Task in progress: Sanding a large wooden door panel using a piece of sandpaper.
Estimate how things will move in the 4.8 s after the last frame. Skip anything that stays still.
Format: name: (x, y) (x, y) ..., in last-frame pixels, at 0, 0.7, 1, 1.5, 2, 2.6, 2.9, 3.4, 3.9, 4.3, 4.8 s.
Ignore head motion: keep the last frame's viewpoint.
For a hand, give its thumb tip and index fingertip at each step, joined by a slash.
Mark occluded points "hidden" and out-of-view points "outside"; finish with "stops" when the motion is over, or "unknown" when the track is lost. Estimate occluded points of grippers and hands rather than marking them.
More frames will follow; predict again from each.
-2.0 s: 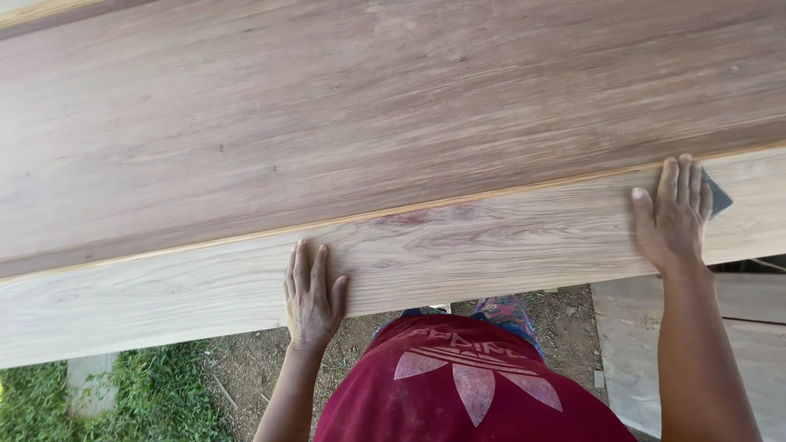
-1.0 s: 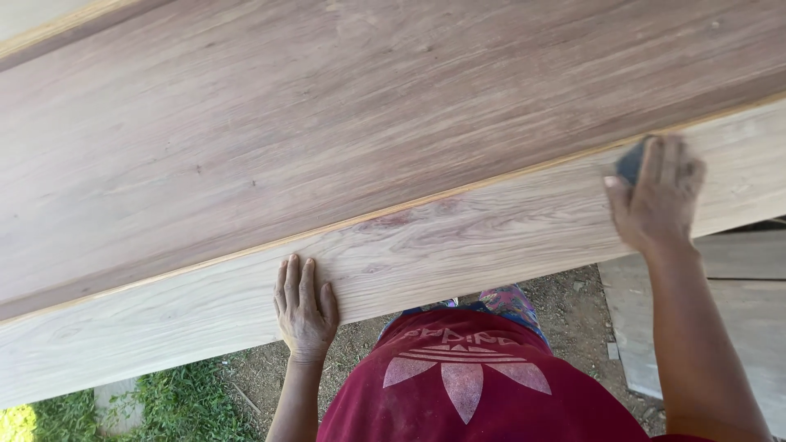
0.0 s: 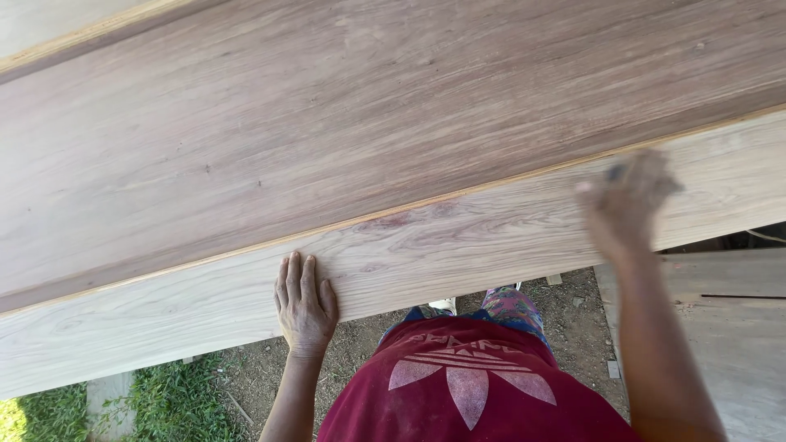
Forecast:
dark gray sandpaper piece: (636, 177) (749, 153) (603, 195) outside (711, 143) outside outside outside outside outside outside
left hand: (324, 281)/(308, 257) (372, 258)/(356, 230) (501, 202)/(495, 166) (537, 191)/(522, 157) (541, 185)/(522, 157) (532, 184)/(514, 159) (528, 185)/(513, 160) (521, 187)/(508, 164) (519, 187)/(504, 165) (516, 189)/(501, 167) (512, 187)/(499, 166)
right hand: (581, 174)/(643, 146) (709, 148)/(778, 125) (557, 227)/(593, 179) outside (683, 177)/(688, 129) outside outside outside outside outside outside

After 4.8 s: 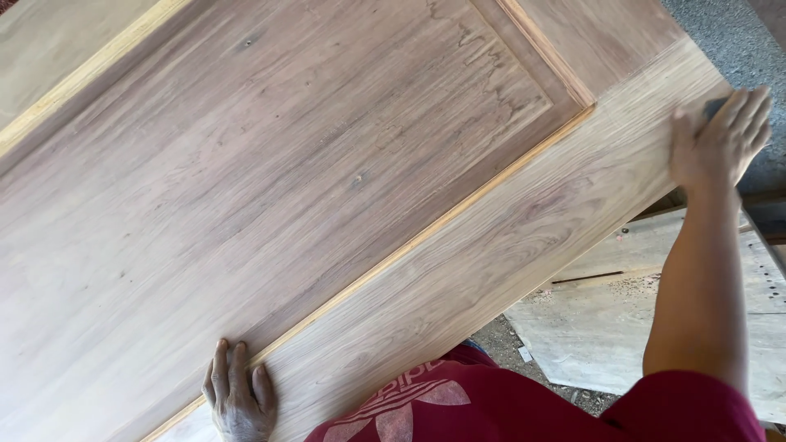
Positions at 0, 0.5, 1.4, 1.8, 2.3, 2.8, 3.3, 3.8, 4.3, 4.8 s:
dark gray sandpaper piece: (725, 114) (602, 193) (381, 298) (394, 326) (357, 326) (444, 324) (330, 414) (425, 328) (457, 315) (590, 254)
left hand: (256, 366)/(238, 347) (258, 365)/(239, 347) (271, 380)/(238, 359) outside outside outside outside outside outside (305, 389)/(258, 377)
right hand: (676, 107)/(749, 87) (567, 195)/(615, 166) (358, 350)/(370, 270) (365, 354)/(382, 291) (330, 347)/(344, 301) (417, 344)/(433, 295) outside/(303, 409) (389, 341)/(403, 304) (435, 345)/(437, 295) (565, 280)/(571, 230)

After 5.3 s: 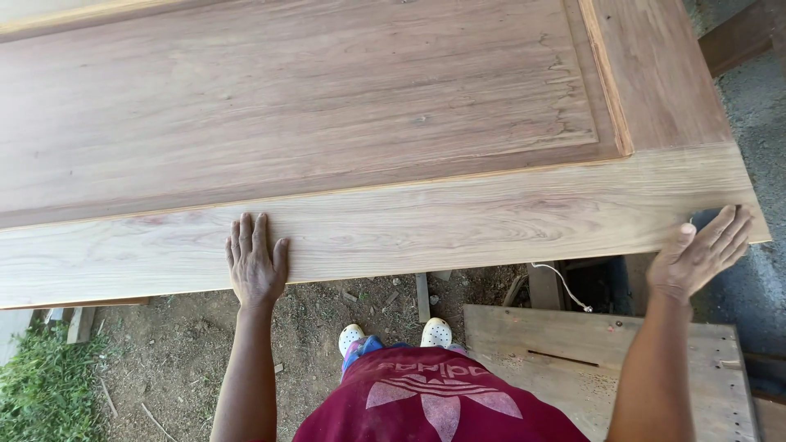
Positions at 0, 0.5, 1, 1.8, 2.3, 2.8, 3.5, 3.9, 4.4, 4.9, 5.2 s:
dark gray sandpaper piece: (710, 221) (683, 236) (712, 229) (539, 263) (601, 199) (488, 205) (709, 151) (728, 170) (436, 210) (536, 242) (412, 251)
left hand: (283, 237)/(259, 213) (285, 238)/(264, 213) (283, 236)/(261, 213) (283, 238)/(261, 215) (282, 239)/(260, 218) (283, 239)/(263, 217) (280, 238)/(261, 214) (280, 240)/(261, 217) (285, 238)/(261, 215) (294, 251)/(278, 221) (292, 276)/(280, 239)
right hand: (685, 225)/(727, 203) (662, 244)/(707, 227) (693, 232)/(741, 218) (524, 277)/(548, 246) (567, 214)/(599, 181) (477, 226)/(478, 189) (670, 150)/(720, 127) (688, 167)/(738, 147) (415, 236)/(437, 192) (516, 254)/(535, 218) (387, 270)/(428, 227)

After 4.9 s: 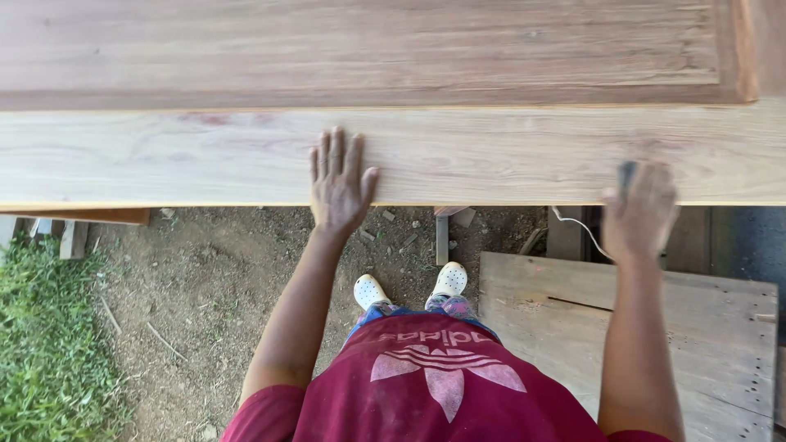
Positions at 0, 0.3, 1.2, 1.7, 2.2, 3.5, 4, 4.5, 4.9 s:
dark gray sandpaper piece: (634, 179) (507, 176) (135, 192) (303, 184) (159, 150) (104, 133) (227, 165) (184, 176) outside
left hand: (373, 166)/(353, 131) (374, 192)/(359, 151) (220, 195)/(171, 163) (346, 229)/(328, 181) (227, 149)/(183, 123) (179, 129)/(131, 111) (284, 203)/(253, 153) (238, 205)/(189, 164) (63, 165)/(4, 165)
right hand: (607, 190)/(638, 154) (483, 193)/(521, 154) (506, 113)/(543, 92) (504, 112)/(531, 90) (510, 109)/(534, 93) unknown

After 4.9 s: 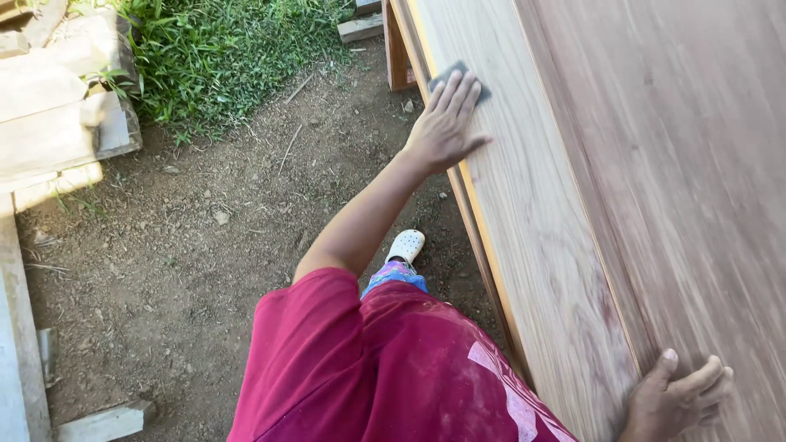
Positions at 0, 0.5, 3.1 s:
dark gray sandpaper piece: (458, 87) (563, 170) (493, 207)
left hand: (496, 145)/(478, 86) (542, 226)/(584, 182) (457, 266)/(497, 211)
right hand: (667, 356)/(710, 367) (669, 372)/(704, 382) (688, 363)/(730, 376)

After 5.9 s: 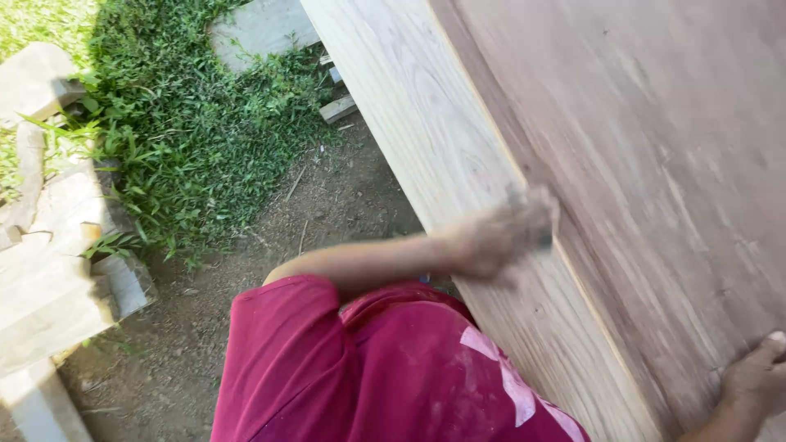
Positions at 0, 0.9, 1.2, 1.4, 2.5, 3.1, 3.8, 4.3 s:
dark gray sandpaper piece: (532, 219) (517, 265) (384, 114) (474, 258) (463, 203) (484, 231) (417, 67) (442, 100)
left hand: (525, 294)/(556, 219) (498, 327)/(538, 267) (434, 165)/(412, 109) (478, 320)/(485, 243) (492, 261)/(486, 197) (495, 272)/(491, 215) (438, 101)/(431, 52) (445, 134)/(440, 124)
right hand: (775, 342)/(773, 352) (771, 344)/outside (766, 335)/outside (764, 339)/outside (783, 320)/outside unknown

